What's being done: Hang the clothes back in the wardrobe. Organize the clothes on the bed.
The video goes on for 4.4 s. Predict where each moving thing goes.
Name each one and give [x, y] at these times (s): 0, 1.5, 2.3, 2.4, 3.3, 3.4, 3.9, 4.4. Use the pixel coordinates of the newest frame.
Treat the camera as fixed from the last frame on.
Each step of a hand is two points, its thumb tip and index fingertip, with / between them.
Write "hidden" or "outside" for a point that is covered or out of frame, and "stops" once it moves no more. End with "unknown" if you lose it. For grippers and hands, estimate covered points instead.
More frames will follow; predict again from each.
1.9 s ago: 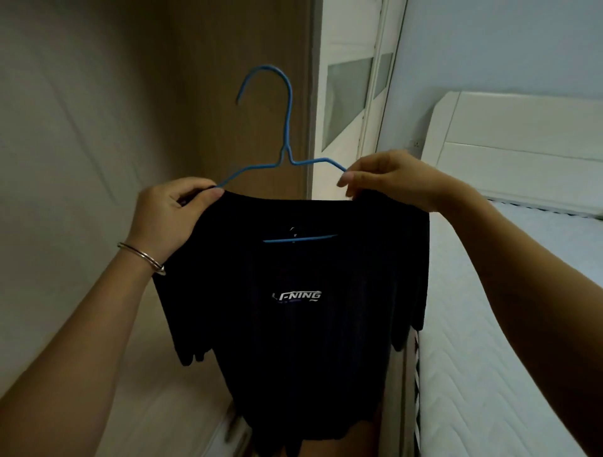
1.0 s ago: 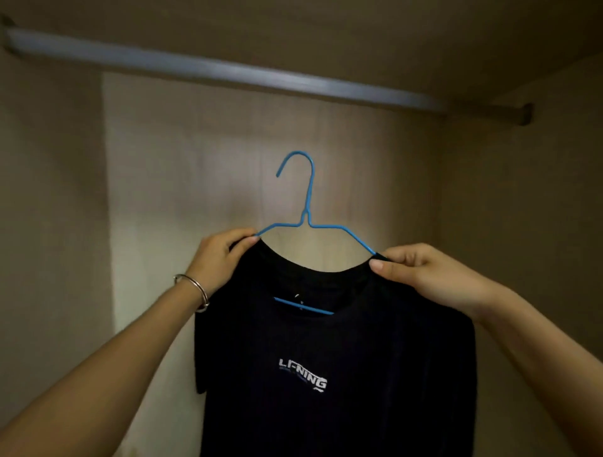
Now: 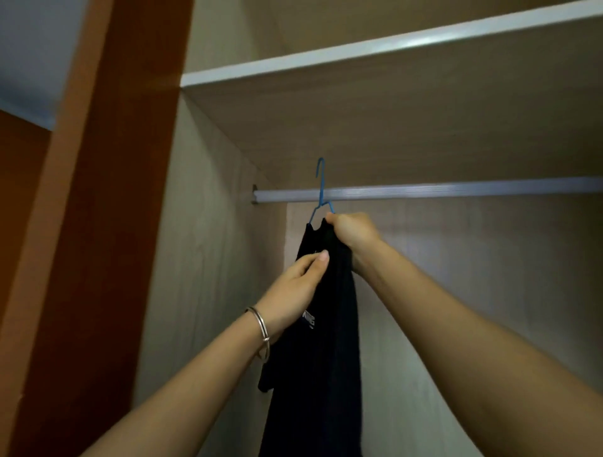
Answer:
black T-shirt on a blue hanger: [320, 353] [224, 407] outside outside hidden hidden hidden hidden
left hand: [327, 250]/[341, 253] [211, 324]/[207, 317] unknown
right hand: [324, 222]/[322, 228] [241, 289]/[239, 288] unknown

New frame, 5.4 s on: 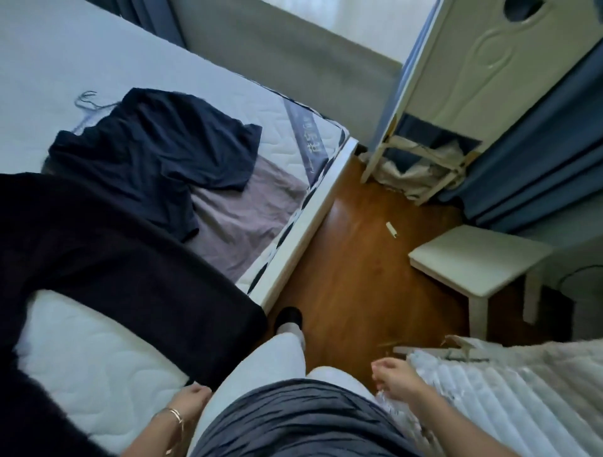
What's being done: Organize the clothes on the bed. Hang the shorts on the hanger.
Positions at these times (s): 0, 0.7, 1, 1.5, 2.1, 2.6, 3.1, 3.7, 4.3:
navy shorts on a purple hanger: [160, 155] [160, 155] [160, 155] [160, 155] [158, 156] [145, 122] [150, 72] [115, 41] outside
left hand: [214, 390]/[213, 400] [204, 249]/[207, 250] [176, 198]/[178, 198] [140, 150]/[119, 153] [150, 168]/[130, 166] [144, 161]/[125, 160] [143, 8]/[129, 22] outside unknown
right hand: [375, 367]/[369, 369] [325, 185]/[321, 189] [279, 135]/[283, 144] [158, 114]/[154, 118] [106, 101]/[103, 104] [79, 73]/[79, 78] outside outside unknown

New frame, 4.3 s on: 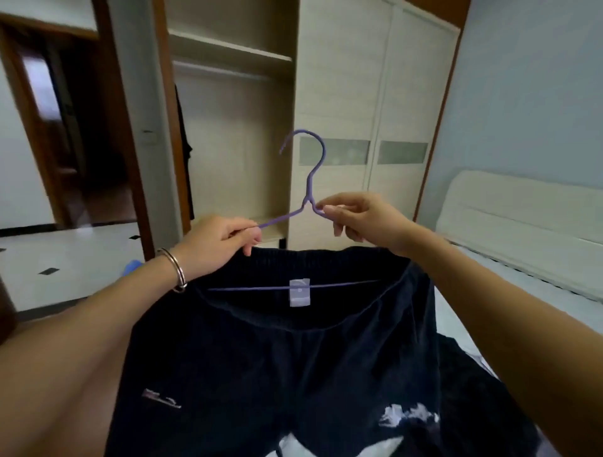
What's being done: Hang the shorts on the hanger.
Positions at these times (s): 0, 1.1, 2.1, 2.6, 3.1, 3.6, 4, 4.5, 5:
navy shorts on a purple hanger: [292, 363] [102, 238] [158, 206] [204, 208] [222, 203] [236, 194] [254, 175] [261, 140] [271, 121]
left hand: [258, 229]/[265, 247] [86, 157]/[94, 164] [133, 153]/[138, 157] [199, 166]/[204, 171] [225, 172]/[228, 174] [238, 159]/[240, 160] [247, 138]/[247, 140] [263, 106]/[263, 108] [271, 86]/[270, 87]
right hand: [325, 207]/[314, 211] [140, 165]/[146, 181] [166, 152]/[167, 155] [213, 168]/[215, 172] [232, 174]/[235, 176] [249, 172]/[254, 168] [264, 147]/[265, 149] [265, 113]/[266, 115] [275, 94]/[274, 92]

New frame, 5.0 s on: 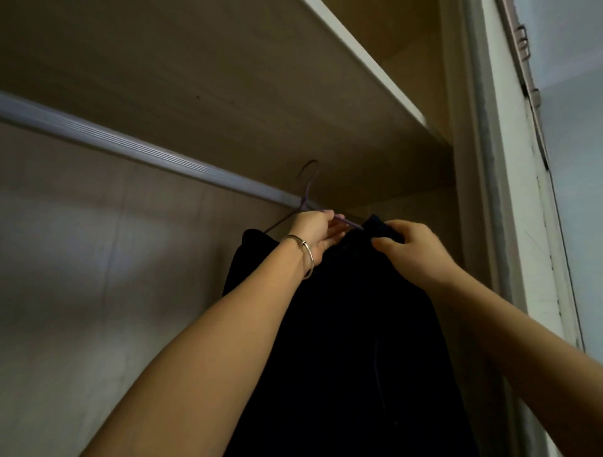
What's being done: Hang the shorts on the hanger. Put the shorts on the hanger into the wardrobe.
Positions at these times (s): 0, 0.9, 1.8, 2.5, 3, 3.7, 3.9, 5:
navy shorts on a purple hanger: [334, 353] [347, 374] [337, 413] [337, 413] hidden hidden hidden hidden
left hand: [330, 216]/[336, 215] [326, 261]/[334, 266] [282, 392]/[286, 378] unknown
right hand: [372, 239]/[362, 231] [372, 276]/[372, 278] [396, 367]/[383, 315] unknown

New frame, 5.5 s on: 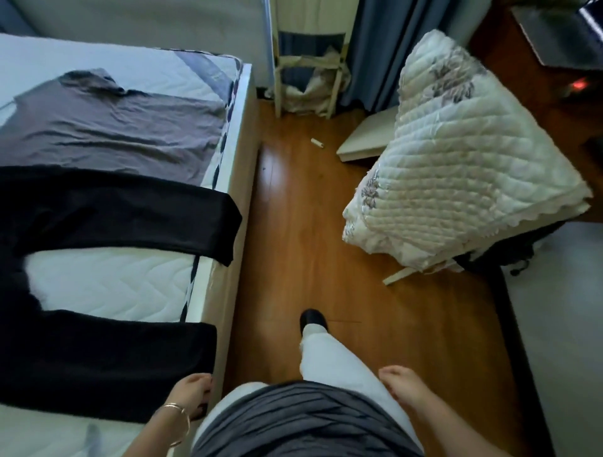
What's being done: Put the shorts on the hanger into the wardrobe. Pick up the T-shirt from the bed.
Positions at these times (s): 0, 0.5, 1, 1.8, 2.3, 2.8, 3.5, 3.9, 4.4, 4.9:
gray cat-print T-shirt on a blue hanger: [108, 127] [108, 127] [108, 127] [108, 127] [108, 127] [108, 127] [73, 117] [85, 79] outside outside
left hand: [210, 380]/[217, 381] [239, 269]/[242, 273] [226, 132]/[229, 132] [194, 120]/[199, 127] [107, 122]/[108, 128] [84, 134]/[67, 142] [86, 139]/[66, 142] [37, 84]/[40, 92] outside outside
right hand: [381, 374]/[376, 375] [368, 209]/[362, 210] [323, 110]/[320, 114] [219, 53]/[219, 62] [148, 77]/[154, 83] [50, 93]/[44, 95] [9, 90]/[14, 93] [37, 52]/[34, 52] outside outside

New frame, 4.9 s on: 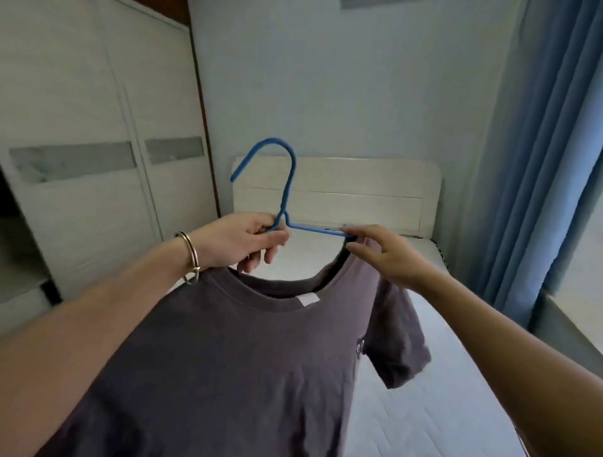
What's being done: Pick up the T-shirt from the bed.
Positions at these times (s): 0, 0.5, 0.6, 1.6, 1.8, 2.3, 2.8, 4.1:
gray cat-print T-shirt on a blue hanger: [245, 386] [186, 415] [149, 426] outside outside outside outside outside
left hand: [291, 233]/[286, 246] [147, 197]/[154, 226] [96, 179]/[105, 212] unknown
right hand: [346, 244]/[340, 229] [240, 204]/[243, 214] [197, 190]/[201, 199] outside outside outside outside outside

